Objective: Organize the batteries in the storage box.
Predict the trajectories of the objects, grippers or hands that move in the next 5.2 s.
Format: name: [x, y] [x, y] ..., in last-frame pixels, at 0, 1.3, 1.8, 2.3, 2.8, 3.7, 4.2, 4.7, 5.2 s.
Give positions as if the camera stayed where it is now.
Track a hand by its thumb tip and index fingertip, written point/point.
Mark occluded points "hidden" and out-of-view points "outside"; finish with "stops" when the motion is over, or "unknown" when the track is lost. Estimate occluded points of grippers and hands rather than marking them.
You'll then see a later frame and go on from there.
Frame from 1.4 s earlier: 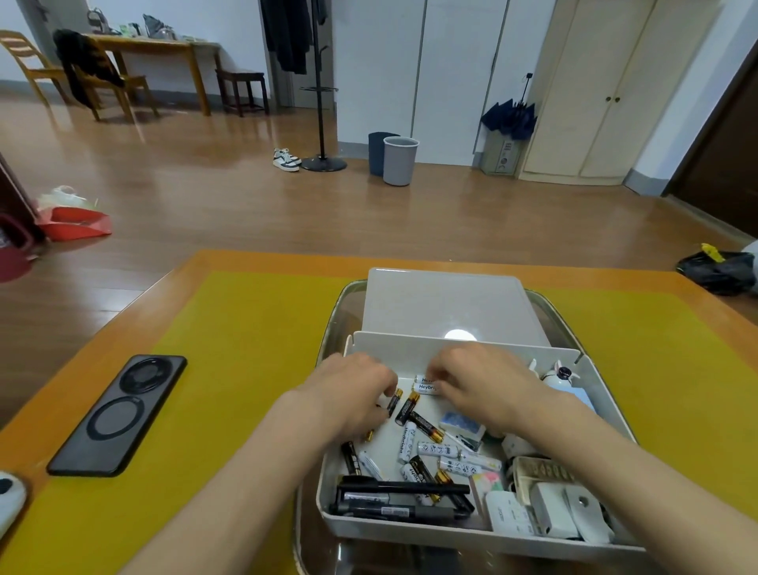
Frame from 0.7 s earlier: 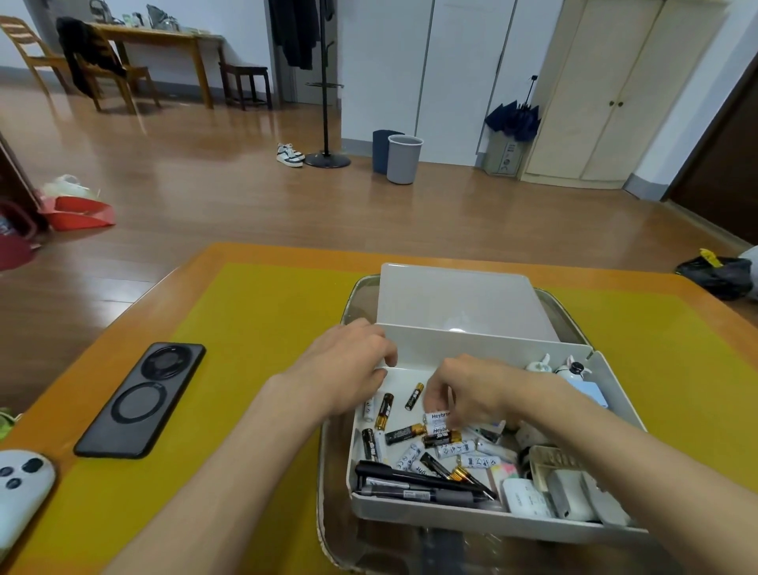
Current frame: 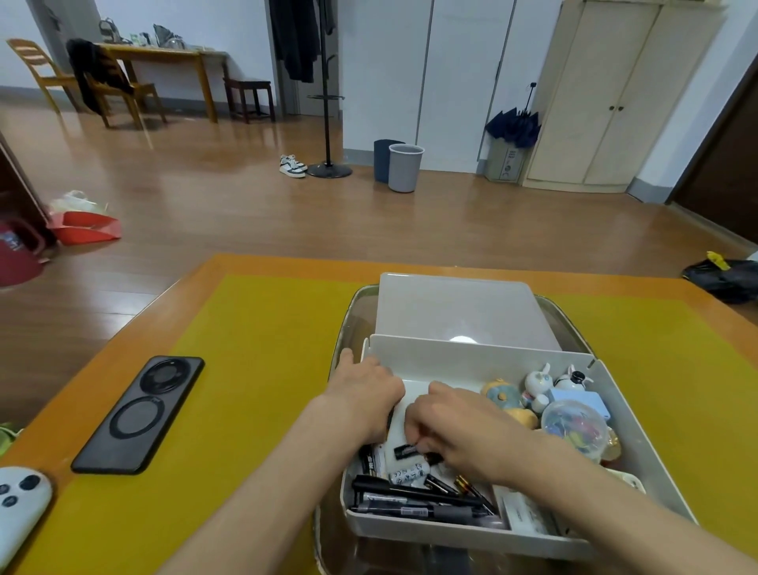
black and gold battery: hidden [407, 382] [414, 399] [421, 414] [421, 414] [408, 402] hidden hidden hidden
white battery: [367, 416] [367, 416] [356, 410] [400, 386] [452, 396] [444, 422] stops
black and gold battery: [471, 492] [471, 492] [471, 492] [471, 492] [471, 492] [471, 492] [464, 486] [457, 423] [409, 402]
left hand: [381, 413]/[387, 394] [334, 388]/[344, 382] [313, 375]/[315, 381] [367, 349]/[376, 344] [402, 399]/[407, 398] [415, 412]/[413, 391] [365, 445]/[385, 438] [371, 468]/[381, 457] [381, 384]/[366, 391]
right hand: [428, 435]/[412, 437] [407, 387]/[420, 394] [365, 422]/[372, 401] [398, 404]/[410, 380] [455, 410]/[458, 393] [498, 483]/[472, 435] [474, 496]/[481, 478] [468, 441]/[485, 446] [417, 396]/[432, 404]

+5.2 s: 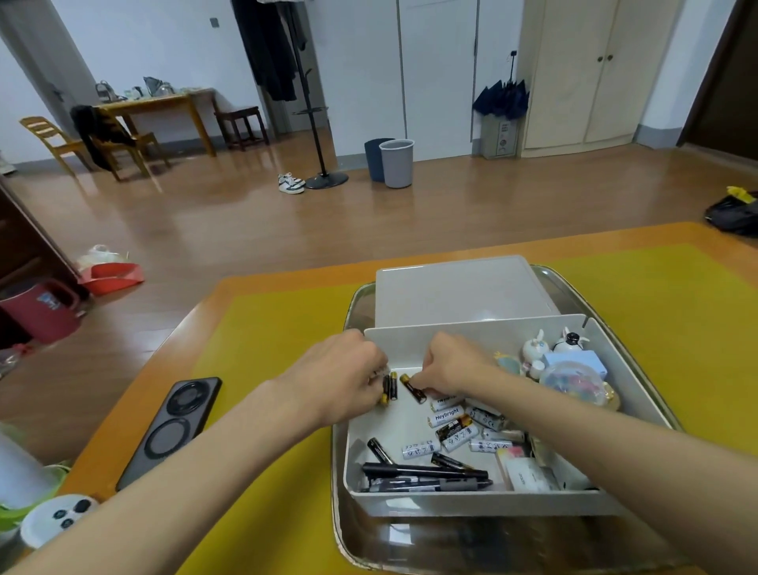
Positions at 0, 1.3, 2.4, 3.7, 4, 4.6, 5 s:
black and gold battery: [379, 452] [379, 452] [396, 439] [418, 384] hidden hidden hidden
black and gold battery: [454, 427] [433, 368] [431, 399] hidden hidden hidden hidden
black and gold battery: [450, 462] [450, 462] [444, 460] [461, 364] [429, 365] [434, 385] [434, 385]
black pen: [424, 472] [424, 472] [424, 472] [424, 472] [424, 472] [441, 468] [441, 467]
left hand: [374, 374]/[360, 382] [395, 379]/[402, 367] [381, 429]/[379, 423] [420, 389]/[426, 375] [400, 385]/[409, 371] [383, 382]/[385, 386] [347, 336]/[355, 336]
right hand: [417, 380]/[433, 386] [438, 376]/[428, 366] [449, 456]/[452, 451] [462, 372]/[449, 359] [428, 374]/[421, 360] [403, 470]/[400, 462] [360, 475]/[372, 455]

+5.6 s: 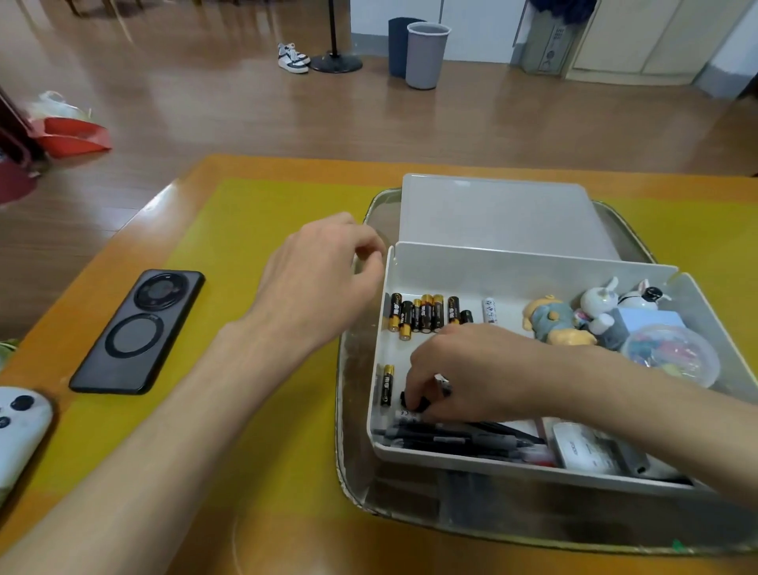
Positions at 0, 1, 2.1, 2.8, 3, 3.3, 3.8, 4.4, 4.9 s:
clear round plastic container: [670, 356] [670, 356] [670, 356] [670, 356] hidden hidden hidden [660, 353] [664, 317]
black and gold battery: [465, 318] [465, 318] [465, 318] [470, 334] [467, 328] hidden hidden hidden hidden
black and gold battery: [386, 385] hidden [414, 395] [421, 328] hidden hidden hidden hidden hidden
white battery: [442, 382] [510, 302] [490, 313] hidden hidden hidden hidden hidden hidden
left hand: [375, 245]/[384, 253] [474, 420]/[479, 411] [404, 380]/[411, 355] [427, 301]/[427, 294] [456, 287]/[449, 289] [477, 296]/[469, 294] [479, 340]/[489, 308] [507, 328]/[521, 311] [496, 328]/[519, 298]
right hand: [415, 414]/[403, 407] [521, 316]/[525, 310] [482, 322]/[479, 297] [464, 332]/[470, 320] [467, 347]/[466, 304] [495, 322]/[493, 306] [531, 369]/[510, 335] [631, 336]/[614, 318] [649, 348]/[623, 290]

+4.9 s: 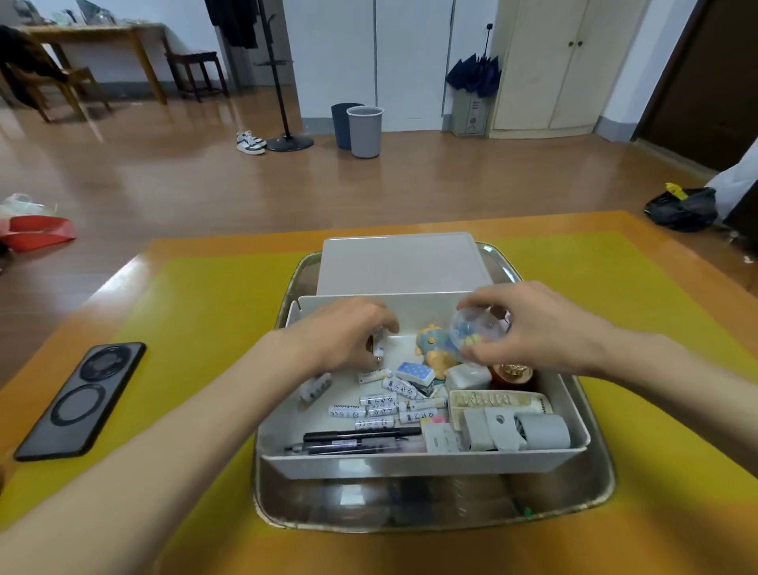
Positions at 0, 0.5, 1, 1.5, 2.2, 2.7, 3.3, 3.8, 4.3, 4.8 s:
clear round plastic container: [476, 330] [389, 339] stops
white battery: hidden [363, 377] [363, 377] [363, 377] [363, 377] [363, 377] [363, 377] [363, 377] [356, 358] [367, 359]
left hand: [377, 355]/[396, 330] [336, 388]/[343, 381] [340, 387]/[351, 376] [353, 383]/[350, 373] [348, 382]/[348, 368] [358, 373]/[353, 370] [357, 381]/[357, 380] [307, 350]/[319, 345] [303, 387]/[311, 373] [306, 379]/[318, 374]
right hand: [461, 353]/[455, 313] [396, 355]/[408, 341] [395, 349]/[388, 332] [375, 332]/[414, 333] [386, 355]/[395, 330] [411, 376]/[397, 360] [423, 359]/[415, 361] [369, 365]/[367, 371] [359, 359]/[357, 355] [365, 360]/[371, 360]

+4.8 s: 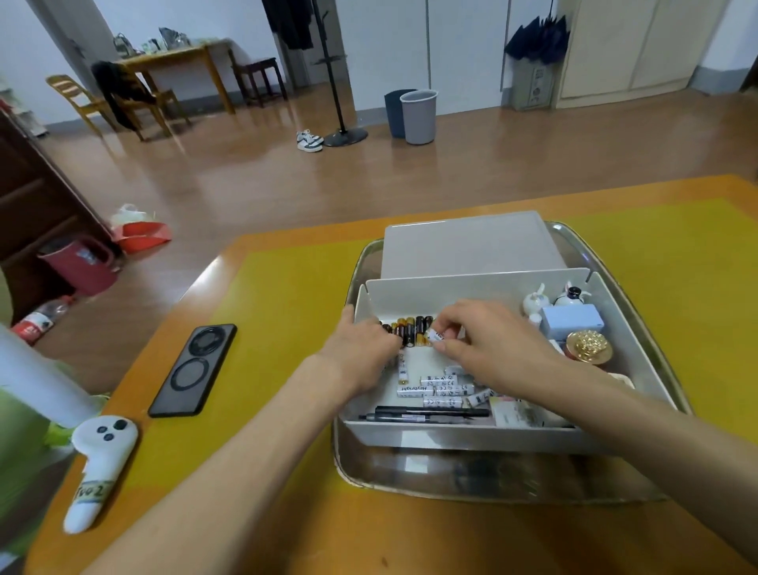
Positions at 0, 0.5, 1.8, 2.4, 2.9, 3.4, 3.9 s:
white battery: [435, 337] [427, 347] [408, 356] [387, 369] hidden hidden hidden
left hand: [377, 356]/[387, 352] [374, 357]/[379, 338] [375, 357]/[384, 343] [375, 354]/[372, 310] [393, 368]/[401, 357] [384, 354]/[394, 336] [378, 349]/[379, 339]
right hand: [433, 337]/[439, 338] [437, 346]/[422, 340] [411, 357]/[412, 345] [407, 358]/[390, 352] [424, 368]/[417, 361] [428, 371]/[422, 353] [409, 365]/[405, 353]

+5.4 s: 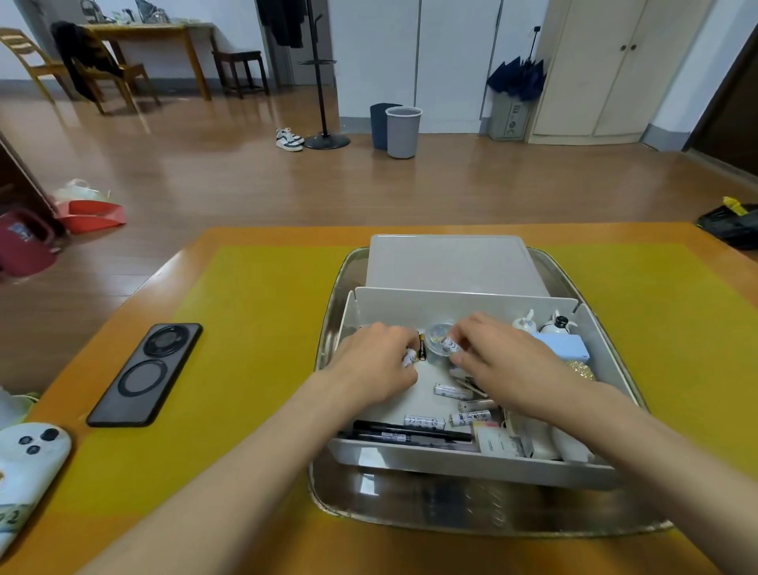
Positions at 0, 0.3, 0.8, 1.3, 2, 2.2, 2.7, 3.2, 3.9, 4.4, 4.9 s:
white battery: [451, 346] [453, 350] [413, 381] [408, 376] [409, 373] [409, 373] [409, 373] hidden hidden hidden hidden
white battery: [452, 391] [452, 391] [452, 391] [452, 391] [452, 391] [452, 391] [449, 365] [474, 358] [423, 380] [417, 374] hidden
white battery: [424, 422] [424, 422] [424, 422] [424, 422] [424, 422] [424, 422] [424, 422] [432, 422] [384, 355] [405, 354] [424, 354]
left hand: [407, 362]/[415, 352] [406, 372]/[401, 367] [402, 385]/[394, 359] [390, 375]/[391, 349] [384, 373]/[382, 356] [407, 392]/[390, 358] [411, 380]/[404, 359] [430, 427]/[425, 414] [390, 354]/[394, 340] [389, 355]/[391, 349] [427, 355]/[424, 347]
right hand: [449, 350]/[458, 352] [451, 351]/[439, 335] [415, 365]/[417, 355] [399, 387]/[422, 374] [435, 355]/[431, 348] [452, 377]/[439, 370] [449, 361]/[440, 351] [456, 360]/[471, 353] [423, 379]/[415, 366] [428, 373]/[425, 363] [453, 412]/[458, 410]

